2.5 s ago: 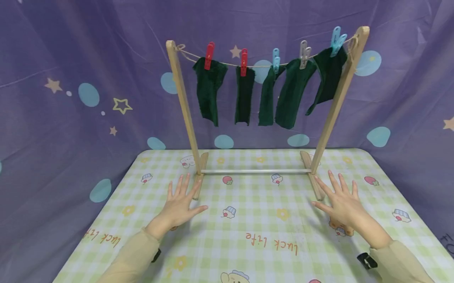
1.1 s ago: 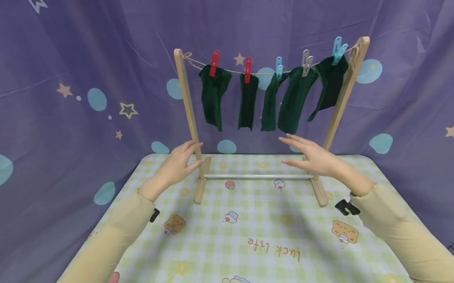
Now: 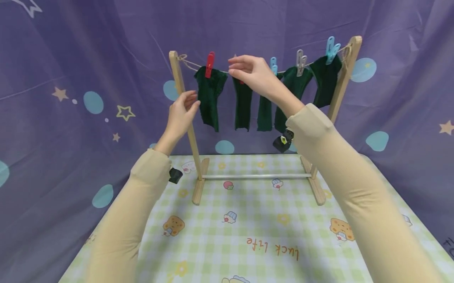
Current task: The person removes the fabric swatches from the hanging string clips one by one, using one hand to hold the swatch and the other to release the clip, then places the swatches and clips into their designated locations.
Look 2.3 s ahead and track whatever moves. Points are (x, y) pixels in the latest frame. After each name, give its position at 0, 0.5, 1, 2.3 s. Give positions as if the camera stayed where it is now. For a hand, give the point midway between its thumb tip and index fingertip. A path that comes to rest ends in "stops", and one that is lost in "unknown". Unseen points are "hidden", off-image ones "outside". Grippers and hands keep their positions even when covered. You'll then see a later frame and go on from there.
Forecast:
right hand: (224, 67) (212, 57) (207, 53) (208, 59)

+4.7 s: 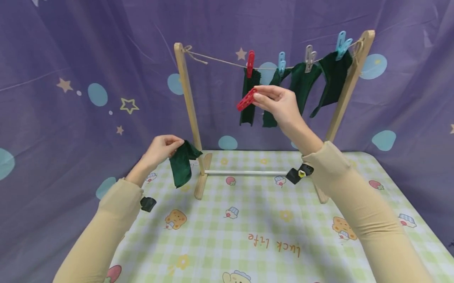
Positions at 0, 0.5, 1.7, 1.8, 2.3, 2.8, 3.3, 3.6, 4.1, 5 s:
dark green fabric swatch: (182, 162) (188, 177) (173, 201) (172, 202) (172, 207) (169, 208) (169, 210) (169, 210) (169, 212) (170, 218)
red clothespin: (246, 100) (265, 136) (301, 184) (301, 184) (299, 187) (300, 186) (300, 188) stops
left hand: (179, 142) (178, 160) (162, 189) (160, 190) (157, 193) (154, 197) (152, 204) (152, 205) (151, 206) (160, 179)
right hand: (250, 91) (266, 130) (299, 179) (300, 181) (299, 184) (300, 184) (301, 187) (301, 188) (301, 189) (294, 164)

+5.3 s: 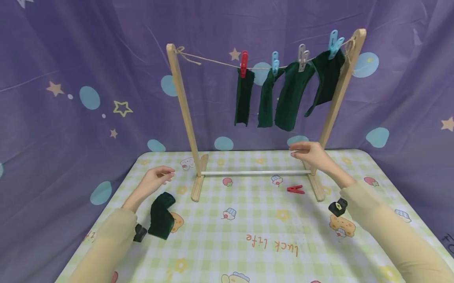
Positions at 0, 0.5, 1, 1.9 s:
left hand: (169, 172) (193, 156) (215, 135) (226, 111)
right hand: (285, 150) (272, 134) (258, 112) (246, 65)

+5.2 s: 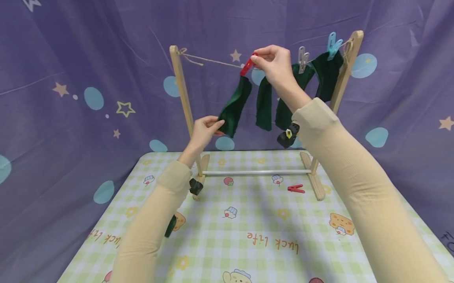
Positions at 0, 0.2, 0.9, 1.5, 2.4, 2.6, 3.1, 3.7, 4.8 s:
dark green fabric swatch: hidden (226, 131) (223, 149) (217, 156) (197, 172) (192, 177) (182, 186) (182, 198) (182, 216)
red clothespin: hidden (250, 59) (254, 58) (268, 106) (284, 158) (287, 167) (294, 182) (295, 189) (296, 195)

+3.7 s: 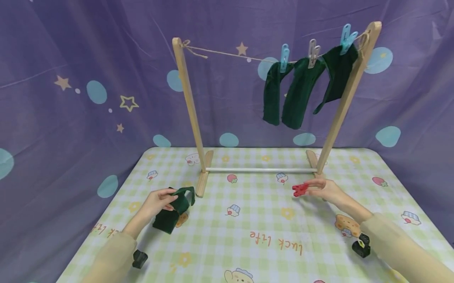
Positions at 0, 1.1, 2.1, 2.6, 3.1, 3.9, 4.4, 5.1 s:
dark green fabric swatch: (182, 200) (184, 218) (183, 228) stops
red clothespin: (301, 190) (302, 197) stops
left hand: (172, 193) (171, 222) (169, 214) (180, 194) (204, 162) (234, 125) (247, 114) (255, 111)
right hand: (301, 186) (303, 195) (306, 190) (305, 170) (301, 131) (295, 73) (290, 54) (283, 47)

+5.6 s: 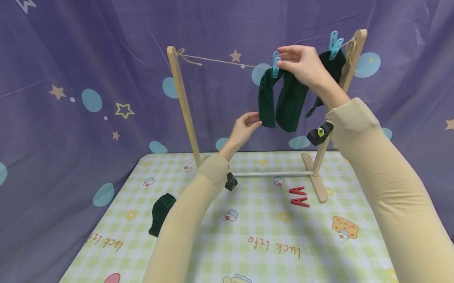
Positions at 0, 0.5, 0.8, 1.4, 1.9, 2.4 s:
dark green fabric swatch: (266, 98) (266, 99) (266, 101) (265, 105) (250, 149) (244, 153)
light blue clothespin: (276, 64) (276, 65) (277, 65) (279, 65) (284, 56) (287, 62)
left hand: (255, 117) (257, 120) (256, 121) (253, 125) (248, 130) (241, 137)
right hand: (272, 56) (272, 59) (271, 59) (275, 61) (285, 48) (290, 52)

